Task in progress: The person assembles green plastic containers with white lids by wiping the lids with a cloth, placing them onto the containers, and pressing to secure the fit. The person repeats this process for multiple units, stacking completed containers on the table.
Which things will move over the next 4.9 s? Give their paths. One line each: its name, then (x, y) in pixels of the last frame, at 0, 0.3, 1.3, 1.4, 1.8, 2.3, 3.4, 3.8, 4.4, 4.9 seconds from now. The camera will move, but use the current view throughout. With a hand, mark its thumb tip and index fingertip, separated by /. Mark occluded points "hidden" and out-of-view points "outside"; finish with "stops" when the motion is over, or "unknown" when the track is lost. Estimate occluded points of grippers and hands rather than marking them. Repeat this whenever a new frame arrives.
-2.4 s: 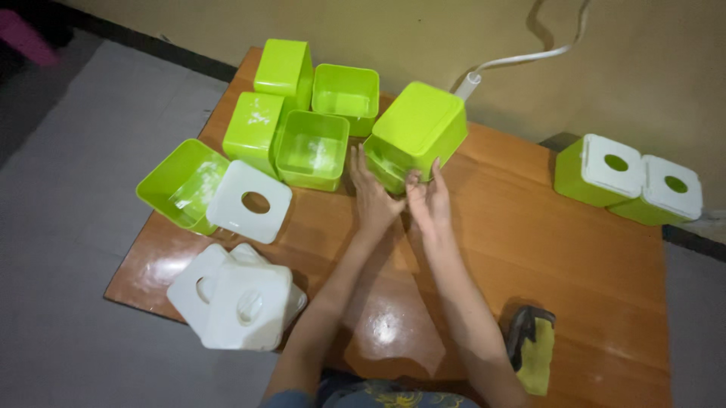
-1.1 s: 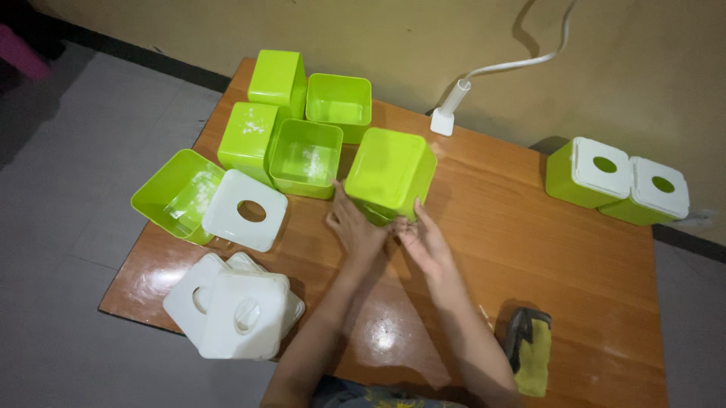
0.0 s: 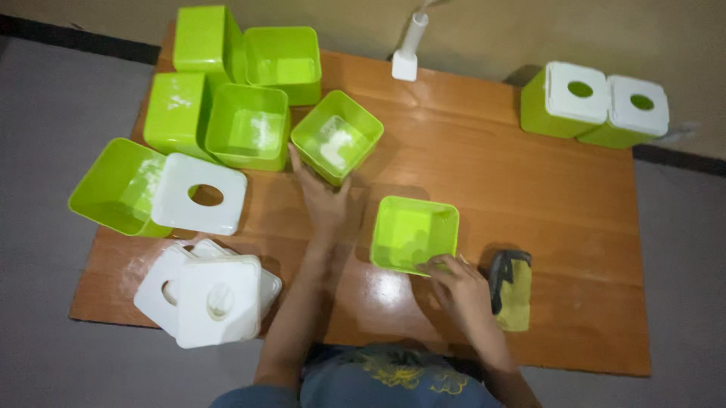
green plastic container: (415, 235) (412, 252) stops
green container with white residue: (337, 136) (335, 135) (335, 135) (335, 135) (335, 135) (335, 135) (324, 147) (331, 148) (331, 153) (319, 148)
white lid with oval hole: (219, 300) (219, 300) (205, 307) (205, 305) (217, 282) (236, 269) (349, 113) (331, 115) (341, 110) (365, 115)
stack of white lids: (191, 290) (191, 290) (174, 293) (178, 290) (192, 269) (200, 274) (231, 278) stops
left hand: (352, 172)/(288, 143) (372, 233)/(339, 190) (162, 317)/(113, 319) (159, 318)/(115, 316) (174, 309)/(135, 301) (179, 301)/(133, 287) (349, 186)/(273, 139) (346, 180)/(286, 137) (349, 180)/(289, 139) (352, 182)/(280, 140)
right hand: (431, 280)/(426, 268) (438, 287)/(441, 267) (222, 369)/(208, 274) (219, 368)/(206, 271) (230, 338)/(220, 248) (252, 332)/(244, 232) (359, 131)/(365, 91) (350, 145)/(344, 121) (356, 141)/(349, 125) (385, 130)/(386, 113)

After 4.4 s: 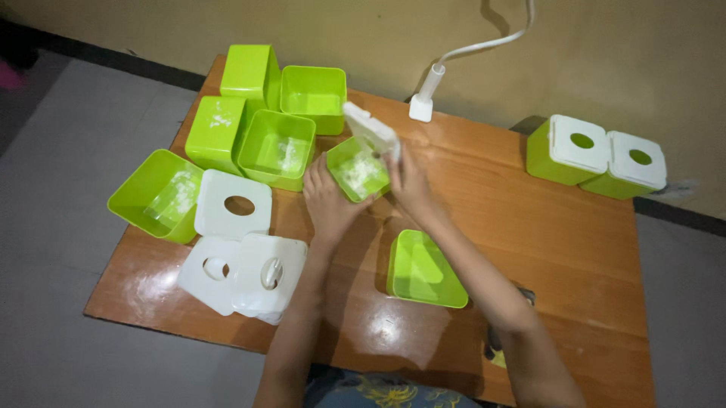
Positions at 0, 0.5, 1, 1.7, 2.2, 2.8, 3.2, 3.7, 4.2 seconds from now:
green plastic container: (425, 270) (425, 270) (438, 252) (463, 192) stops
green container with white residue: (358, 169) (352, 162) (387, 166) stops
white lid with oval hole: (372, 131) (393, 137) (477, 211) (451, 292) (455, 264) (453, 260) (456, 260) stops
yellow and gray cloth: (497, 346) (497, 346) (497, 346) (497, 346) (529, 290) (466, 276) (444, 284) (478, 272) (447, 266)
left hand: (375, 192)/(327, 152) (379, 193)/(320, 151) (424, 279)/(420, 220) (430, 314)/(440, 251) (440, 302)/(435, 238) (448, 301)/(429, 232) (443, 290)/(433, 234) (445, 302)/(432, 236) (443, 292)/(432, 234)
right hand: (384, 158)/(380, 144) (411, 151)/(412, 136) (510, 206)/(511, 191) (495, 277)/(506, 256) (509, 313)/(530, 282) (466, 304)/(465, 275) (459, 311)/(443, 280) (471, 294)/(465, 273) (450, 295)/(444, 264)

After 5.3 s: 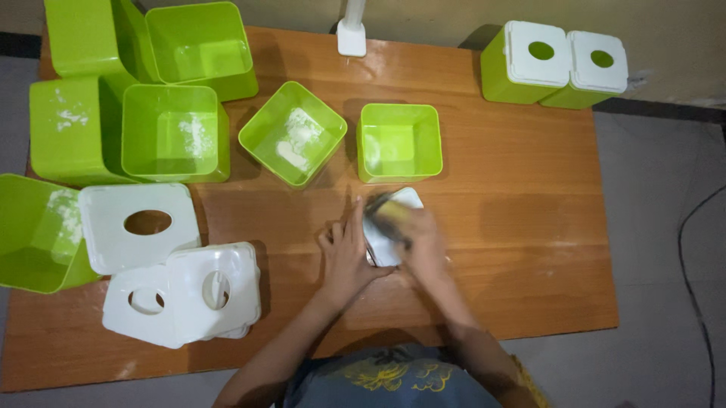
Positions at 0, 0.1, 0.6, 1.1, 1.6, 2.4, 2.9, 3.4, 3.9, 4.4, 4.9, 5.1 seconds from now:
white lid with oval hole: (392, 227) (395, 225) (403, 218) (393, 251) (393, 237) (400, 241) (390, 246) (391, 237) (386, 240) (400, 227) (386, 238) (401, 225)
yellow and gray cloth: (389, 215) (417, 200) (378, 230) (386, 229) (373, 263) (374, 240) (407, 213) (428, 236) (402, 224) (380, 248) (394, 212) (377, 239)
left hand: (392, 274)/(358, 199) (394, 276)/(357, 199) (390, 272)/(353, 197) (374, 283)/(358, 191) (363, 289)/(360, 192) (372, 289)/(360, 204) (388, 290)/(355, 219) (382, 288)/(363, 218) (384, 286)/(366, 216) (389, 284)/(358, 210) (390, 282)/(345, 208) (385, 277)/(348, 206)
right hand: (394, 240)/(383, 215) (409, 226)/(407, 199) (389, 247)/(377, 221) (398, 252)/(375, 242) (390, 254)/(365, 259) (388, 263)/(368, 238) (409, 236)/(402, 214) (429, 253)/(421, 228) (394, 251)/(390, 222) (392, 248)/(371, 233) (391, 239)/(383, 217) (392, 250)/(374, 236)

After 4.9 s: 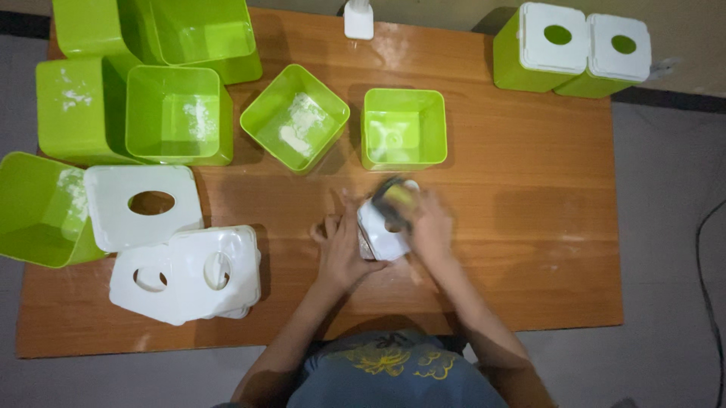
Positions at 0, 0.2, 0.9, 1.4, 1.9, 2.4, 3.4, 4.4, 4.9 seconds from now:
white lid with oval hole: (387, 227) (402, 214) (399, 214) (393, 221) (395, 221) (401, 214) (408, 212) (393, 237) (393, 233)
yellow and gray cloth: (396, 201) (377, 227) (387, 235) (414, 235) (421, 243) (388, 242) (375, 219) (382, 227) (430, 235)
left hand: (390, 271)/(346, 195) (385, 265)/(349, 193) (393, 269)/(347, 194) (392, 268)/(350, 199) (390, 269)/(350, 199) (393, 269)/(356, 199) (395, 267)/(352, 199) (384, 277)/(357, 197) (379, 280)/(357, 197)
right hand: (392, 228)/(385, 205) (392, 239)/(375, 225) (402, 257)/(389, 232) (409, 255)/(402, 234) (429, 255)/(427, 240) (396, 258)/(376, 241) (392, 237)/(376, 204) (391, 247)/(369, 235) (439, 249)/(425, 234)

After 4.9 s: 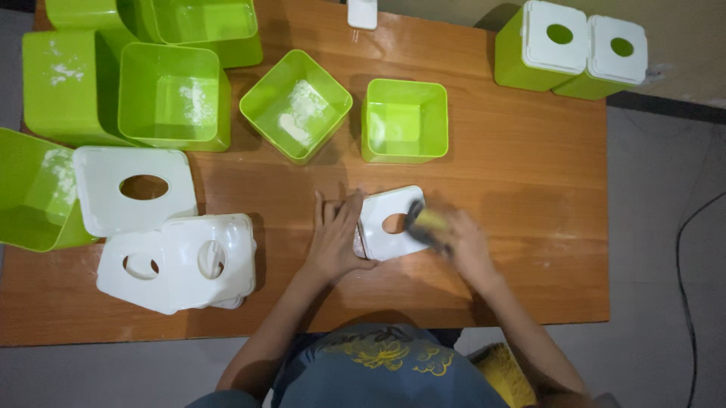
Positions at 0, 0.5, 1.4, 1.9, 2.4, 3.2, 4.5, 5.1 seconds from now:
white lid with oval hole: (391, 223) (389, 225) (393, 220) (387, 220) (396, 213) (397, 212) (409, 204) (405, 208)
yellow and gray cloth: (428, 226) (408, 197) (417, 185) (399, 193) (442, 220) (438, 214) (382, 216) (384, 208)
left hand: (376, 270)/(356, 186) (383, 268)/(355, 190) (388, 266)/(357, 191) stops
right hand: (436, 240)/(423, 224) (404, 217)/(399, 191) (411, 208)/(410, 180) (397, 220)/(393, 191) (430, 242)/(424, 218) (425, 238)/(426, 212) (387, 226)/(380, 200) (387, 232)/(376, 207)

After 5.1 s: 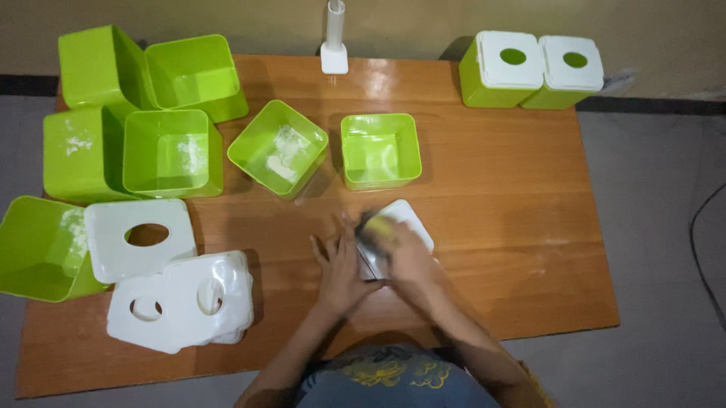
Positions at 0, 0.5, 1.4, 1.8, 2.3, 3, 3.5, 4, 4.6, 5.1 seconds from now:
white lid with oval hole: (397, 230) (396, 239) (391, 271) (388, 269) (385, 262) (382, 266) (383, 259) (386, 267) (379, 251) (369, 261)
yellow and gray cloth: (378, 232) (454, 269) (438, 253) (433, 267) (414, 307) (419, 282) (410, 301) (428, 272) (430, 248) (402, 258)
left hand: (391, 284)/(341, 216) (410, 277)/(390, 208) (391, 313)/(402, 230) (386, 312)/(406, 233) (381, 307)/(404, 229) (379, 308)/(403, 231) (380, 308)/(402, 230) (385, 311)/(401, 232) (382, 220)/(383, 204) (378, 219)/(374, 211)
right hand: (384, 254)/(370, 231) (457, 276)/(450, 256) (426, 273)/(429, 257) (419, 285)/(423, 271) (408, 304)/(415, 300) (409, 290)/(409, 277) (402, 307)/(406, 300) (414, 287)/(417, 268) (419, 272)/(422, 246) (390, 270)/(389, 260)

